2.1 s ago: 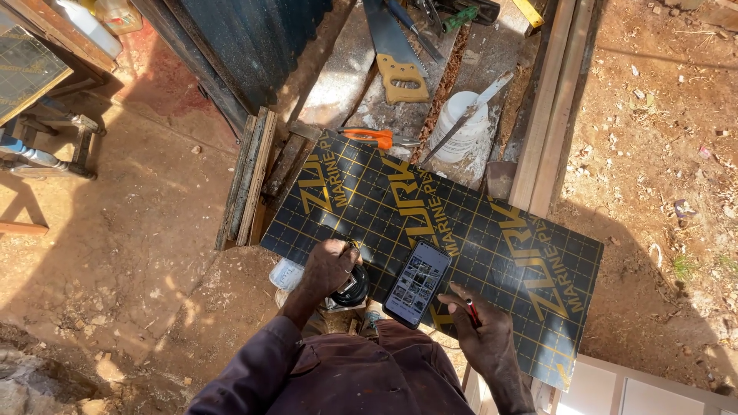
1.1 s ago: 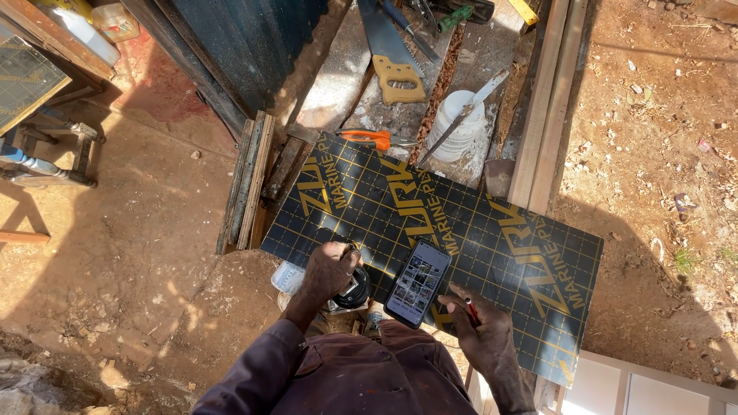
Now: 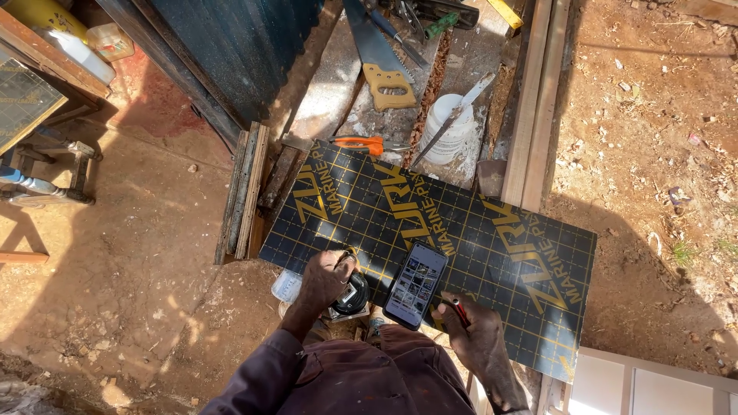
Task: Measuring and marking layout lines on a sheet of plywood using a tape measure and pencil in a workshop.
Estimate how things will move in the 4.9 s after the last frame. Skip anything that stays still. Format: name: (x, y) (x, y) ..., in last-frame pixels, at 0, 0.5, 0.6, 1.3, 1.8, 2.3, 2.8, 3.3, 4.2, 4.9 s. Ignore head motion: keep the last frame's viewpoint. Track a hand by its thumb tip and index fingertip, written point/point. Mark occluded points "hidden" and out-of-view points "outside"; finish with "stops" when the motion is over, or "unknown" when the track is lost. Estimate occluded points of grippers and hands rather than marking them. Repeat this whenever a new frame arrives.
red pencil: (460, 312) (462, 314) (463, 315) (466, 316) (446, 330) (437, 327) (444, 314) (452, 296) (457, 316) (447, 311)
right hand: (442, 311)/(444, 292) (444, 311)/(446, 293) (445, 312)/(446, 293) (447, 312)/(446, 295) (429, 334)/(418, 316) (427, 325)/(415, 324) (436, 314)/(421, 305) (445, 295)/(431, 285) (443, 312)/(429, 306) (439, 312)/(422, 305)

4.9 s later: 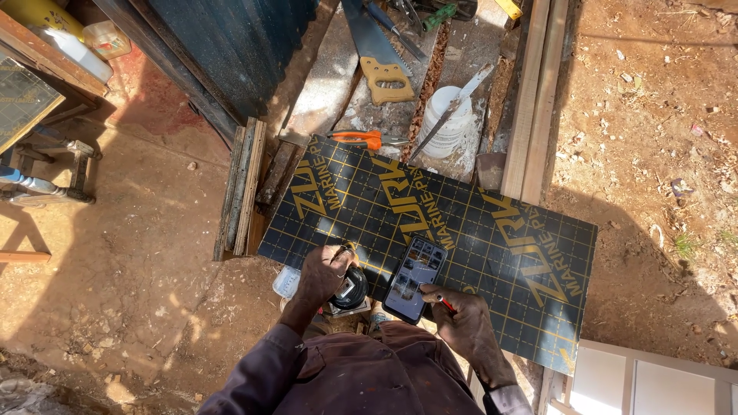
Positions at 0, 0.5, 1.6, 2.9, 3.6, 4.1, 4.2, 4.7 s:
red pencil: (446, 304) (459, 290) (451, 293) (455, 295) (444, 320) (446, 310) stops
right hand: (438, 305)/(421, 299) (447, 289)/(431, 278) (441, 291)/(427, 281) (443, 292)/(429, 283) (427, 313)/(419, 306) (435, 308)/(421, 300) stops

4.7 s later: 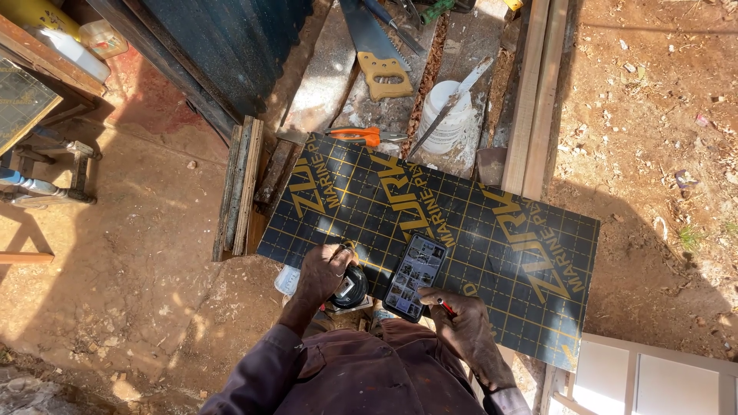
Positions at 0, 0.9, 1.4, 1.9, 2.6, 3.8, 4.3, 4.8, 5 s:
red pencil: (447, 307) (459, 309) (466, 305) (469, 299) (464, 304) (473, 303) stops
right hand: (435, 305)/(422, 297) (440, 306)/(430, 291) (448, 301)/(441, 289) (450, 297)/(451, 285) (440, 302)/(439, 290) (460, 299)/(450, 293) (465, 301)/(456, 291) stops

